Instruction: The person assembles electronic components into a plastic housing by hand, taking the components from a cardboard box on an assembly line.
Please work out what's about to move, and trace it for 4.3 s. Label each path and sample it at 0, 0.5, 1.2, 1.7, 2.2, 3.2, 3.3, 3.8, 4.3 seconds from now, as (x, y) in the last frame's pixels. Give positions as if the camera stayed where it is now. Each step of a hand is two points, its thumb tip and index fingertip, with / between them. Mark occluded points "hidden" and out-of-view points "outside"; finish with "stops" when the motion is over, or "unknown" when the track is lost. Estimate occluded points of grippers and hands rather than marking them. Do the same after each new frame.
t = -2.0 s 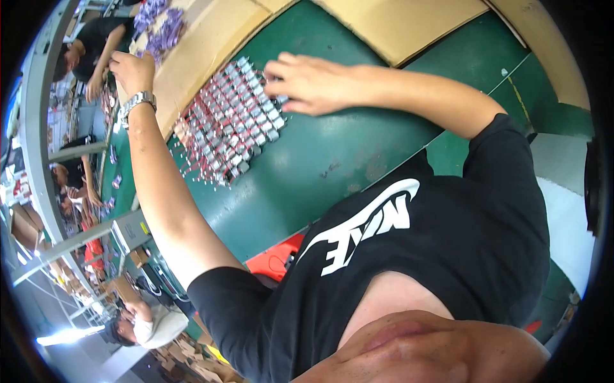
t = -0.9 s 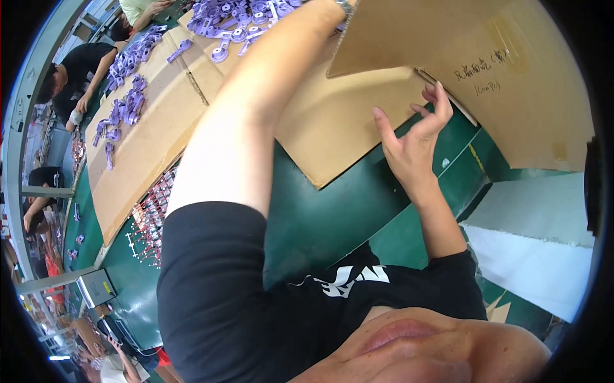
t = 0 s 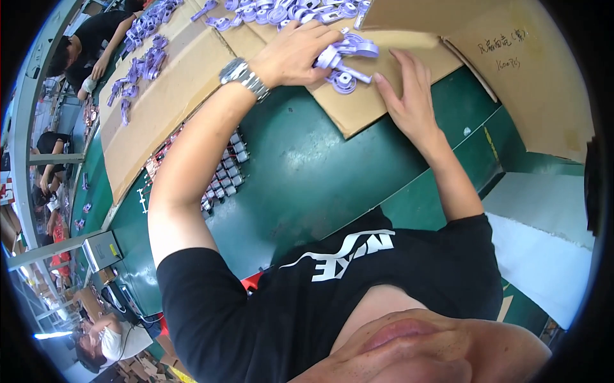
bunch of purple plastic housings: (343, 57) (276, 117) (262, 154) (251, 150) stops
purple plastic housing: hidden hidden (218, 106) (177, 109) (170, 115) (168, 120) (168, 121) (160, 122) (173, 141)
small motor with red and black wires: hidden hidden hidden hidden (223, 146) hidden hidden (194, 156) (194, 123)
left hand: (326, 66)/(341, 39) (267, 112)/(260, 82) (219, 113)/(209, 112) (172, 118)/(176, 107) (157, 121)/(168, 113) (165, 124)/(164, 115) (165, 124)/(164, 115) (155, 122)/(156, 115) (175, 142)/(176, 132)
right hand: (382, 79)/(395, 51) (293, 12)/outside (269, 95)/(278, 93) (223, 158)/(222, 151) (198, 128)/(201, 127) (186, 122)/(190, 115) (189, 120)/(194, 116) (173, 134)/(175, 137) (174, 111)/(174, 120)

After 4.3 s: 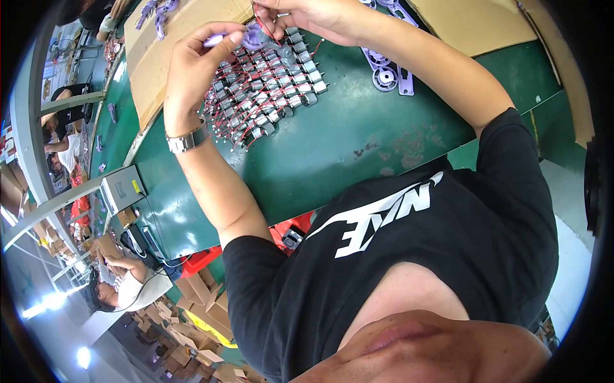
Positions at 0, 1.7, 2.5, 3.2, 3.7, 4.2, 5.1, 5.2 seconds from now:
purple plastic housing: (236, 38) (232, 17) (242, 18) (250, 10) (249, 11) (243, 10) (255, 1) (258, 5)
small motor with red and black wires: (280, 10) hidden hidden outside outside outside outside outside
left hand: (240, 38)/(241, 29) (224, 23)/(226, 5) (244, 24)/(244, 3) (252, 17)/outside (257, 12)/outside stops
right hand: outside/(251, 4) (264, 4)/(258, 1) (271, 17)/(271, 4) (285, 6)/outside (284, 4)/outside (284, 5)/outside (281, 3)/outside (283, 5)/outside

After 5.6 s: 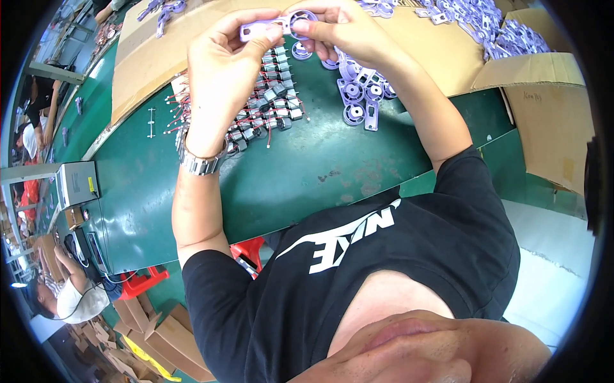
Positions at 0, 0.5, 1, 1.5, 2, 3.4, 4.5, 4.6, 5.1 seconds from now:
purple plastic housing: (279, 26) (272, 24) (275, 27) (190, 6) hidden hidden hidden hidden hidden
purple plastic housing: (302, 47) (302, 47) (302, 47) (302, 47) (242, 58) (228, 46) (245, 27) (254, 27) (260, 37)
left hand: (278, 34)/(274, 16) (270, 29)/(264, 13) (279, 32)/(273, 14) (210, 10)/outside (234, 20)/(248, 15) (199, 47)/(214, 52) (231, 33)/(251, 34) (237, 33)/(257, 33) (249, 43)/(250, 39)
right hand: (288, 33)/(279, 31) (294, 30)/(283, 7) (293, 17)/(279, 17) (297, 52)/(281, 38) (266, 39)/(259, 34) (275, 61)/(265, 62) (282, 34)/(278, 40) (285, 22)/(277, 24) (297, 17)/(291, 14)

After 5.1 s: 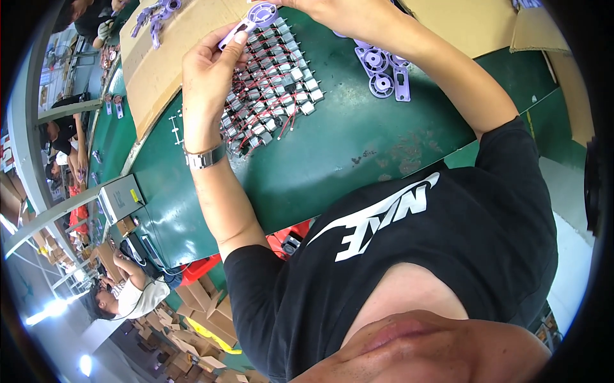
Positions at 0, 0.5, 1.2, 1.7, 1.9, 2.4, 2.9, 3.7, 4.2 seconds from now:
purple plastic housing: (248, 26) (253, 30) (251, 34) (255, 31) (253, 31) (257, 27) (258, 26) (277, 27) (272, 28)
small motor with red and black wires: hidden hidden hidden (290, 10) (280, 13) (273, 17) (269, 17) (295, 23) (291, 21)
left hand: (242, 33)/(245, 27) (250, 38)/(250, 22) (247, 42)/(250, 27) (246, 40)/(245, 28) (247, 39)/(243, 28) (255, 42)/(239, 32) (254, 38)/(241, 29) (264, 40)/(256, 29) (264, 42)/(256, 32)
right hand: outside (288, 17)/(294, 18) (283, 24)/(283, 20) (298, 20)/outside (297, 14)/outside (287, 26)/(264, 14) (285, 16)/(262, 7) (296, 23)/(281, 16) (282, 25)/(273, 21)

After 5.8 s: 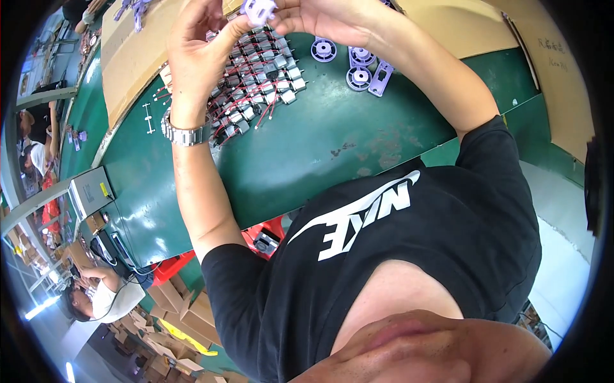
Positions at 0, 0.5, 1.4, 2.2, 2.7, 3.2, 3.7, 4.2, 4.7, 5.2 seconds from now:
purple plastic housing: (258, 11) (217, 17) outside (241, 3) (243, 7) (246, 12) (245, 6) outside (240, 1) (236, 6)
small motor with red and black wires: hidden hidden outside outside outside outside (289, 23) (276, 42) outside outside
left hand: (240, 37)/outside (204, 4)/(217, 1) (278, 6)/outside (246, 18)/outside (245, 20)/outside (250, 22)/outside (244, 17)/outside (230, 10)/outside (236, 12)/outside (239, 13)/outside
right hand: outside/(247, 3) (271, 46)/(291, 40) outside outside outside outside (290, 5)/outside (262, 37)/(258, 25) outside (279, 4)/outside

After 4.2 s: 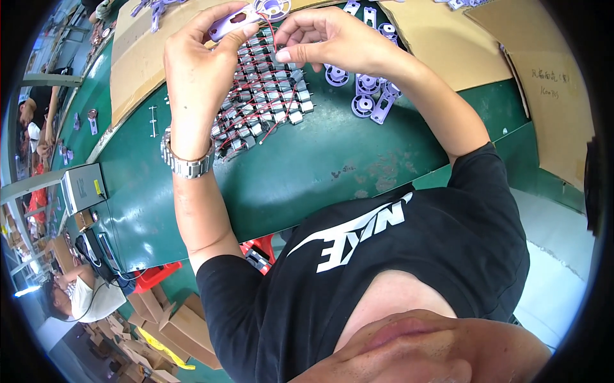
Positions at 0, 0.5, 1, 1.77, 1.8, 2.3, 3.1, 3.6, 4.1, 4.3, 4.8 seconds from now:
purple plastic housing: (249, 16) (264, 21) (260, 25) (271, 22) (273, 21) (290, 23) (281, 25) hidden hidden hidden hidden
small motor with red and black wires: (291, 65) (311, 13) (304, 14) (293, 15) (295, 14) (305, 18) (301, 19) hidden hidden hidden hidden
purple plastic housing: (335, 71) (335, 71) (335, 71) (335, 71) (335, 71) (335, 71) (335, 71) (327, 57) (237, 27) (238, 25) (259, 21)
small motor with red and black wires: hidden hidden hidden hidden hidden hidden hidden (305, 81) (305, 81) (303, 70) (339, 25)
left hand: (253, 28)/(244, 10) (259, 31)/(262, 10) (262, 32)/(262, 13) (268, 35)/(273, 12) (268, 34)/(273, 11) (273, 36)/(290, 6) (279, 38)/(284, 13) (253, 30)/(244, 18) (208, 15)/(223, 12) (205, 14)/(223, 9) (230, 15)/(234, 18)
right hand: (279, 59)/(274, 46) (313, 20)/outside (303, 30)/(280, 4) (299, 20)/(290, 3) (298, 21)/(288, 4) (308, 10)/(278, 12) (293, 26)/(276, 22) (321, 60)/(332, 50) (298, 82)/(287, 75) (294, 83)/(293, 77) (297, 22)/(288, 16)

